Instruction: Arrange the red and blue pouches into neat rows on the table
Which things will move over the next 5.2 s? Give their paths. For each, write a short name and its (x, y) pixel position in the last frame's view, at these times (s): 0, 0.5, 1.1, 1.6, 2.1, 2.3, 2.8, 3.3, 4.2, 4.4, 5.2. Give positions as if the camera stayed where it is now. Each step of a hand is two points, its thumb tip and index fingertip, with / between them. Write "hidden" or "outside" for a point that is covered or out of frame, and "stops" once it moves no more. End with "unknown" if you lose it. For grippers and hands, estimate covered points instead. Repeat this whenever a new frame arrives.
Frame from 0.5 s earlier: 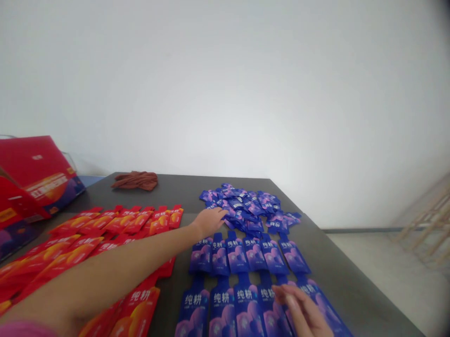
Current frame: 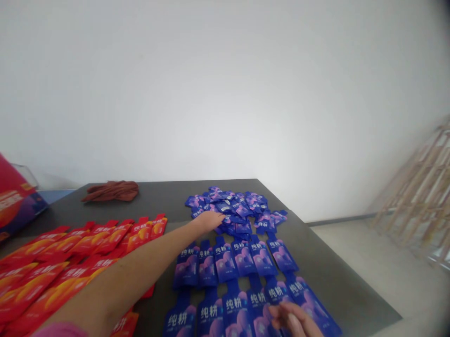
blue pouch: hidden (233, 225) (237, 302) (198, 270) (208, 264) (206, 260) (206, 262) (205, 264) (201, 273) stops
blue pouch: hidden (241, 227) (265, 281) (272, 290) (259, 293) (241, 292) (227, 255) (226, 259) stops
blue pouch: hidden hidden hidden hidden hidden hidden hidden hidden (248, 225) (251, 221) (249, 251)
left hand: (221, 223)/(224, 220) (216, 237)/(225, 227) (239, 282)/(232, 287) (206, 252)/(203, 263) (222, 266)/(218, 275) (237, 281)/(223, 296) (207, 280)/(218, 274) (206, 292)/(220, 275) (203, 271)/(216, 271) (207, 266)/(220, 265) (249, 234)/(256, 246)

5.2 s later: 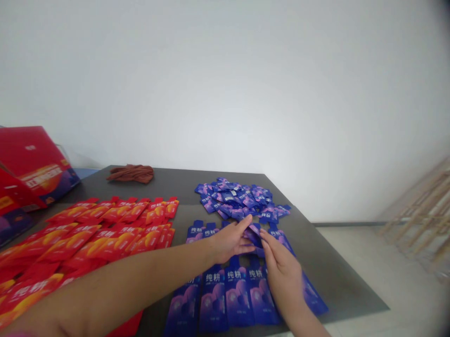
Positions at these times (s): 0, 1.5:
left hand: (252, 218)/(258, 229) (223, 215)/(234, 212)
right hand: (266, 246)/(259, 235) (265, 276)/(259, 264)

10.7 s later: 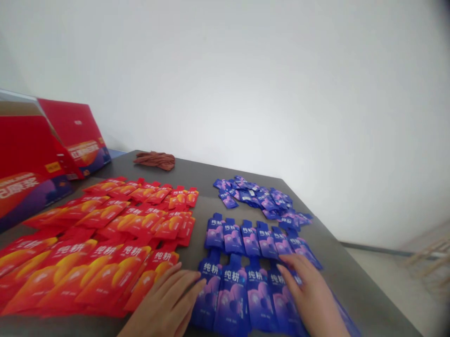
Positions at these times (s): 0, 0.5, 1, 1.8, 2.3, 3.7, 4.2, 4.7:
blue pouch: hidden hidden (273, 205) (257, 261) (229, 297) (256, 287) (259, 295) (259, 295)
blue pouch: hidden hidden hidden (238, 253) (210, 287) (197, 288) (203, 291) (250, 297)
left hand: (188, 299)/(208, 284) (178, 274)/(199, 261) (169, 267)/(194, 256) (238, 279)/(249, 256) (235, 291)/(240, 272) (206, 261)/(209, 255) (211, 269)/(217, 265) (225, 291)/(234, 283)
right hand: (281, 266)/(278, 259) (279, 221)/(271, 205) (281, 213)/(270, 203) (282, 295)/(265, 269) (250, 322)/(261, 285) (241, 332)/(232, 307) outside/(243, 332) unknown

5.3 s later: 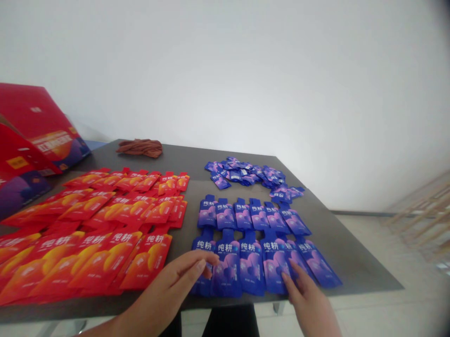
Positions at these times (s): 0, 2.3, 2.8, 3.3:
blue pouch: (283, 196) (283, 196) (288, 187) (293, 178)
blue pouch: (295, 192) (295, 192) (298, 182) (301, 172)
left hand: (204, 263)/(216, 262) (194, 202)/(200, 195) (203, 194)/(207, 193) (202, 198)/(207, 195)
right hand: (283, 273)/(288, 263) (297, 196)/(300, 195) unknown

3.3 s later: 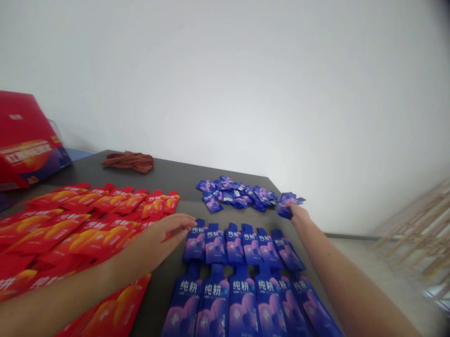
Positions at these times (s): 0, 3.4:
blue pouch: (287, 205) outside
blue pouch: (294, 200) (298, 328)
left hand: (192, 230)/(197, 225) outside
right hand: (285, 197)/(284, 200) outside/(275, 329)

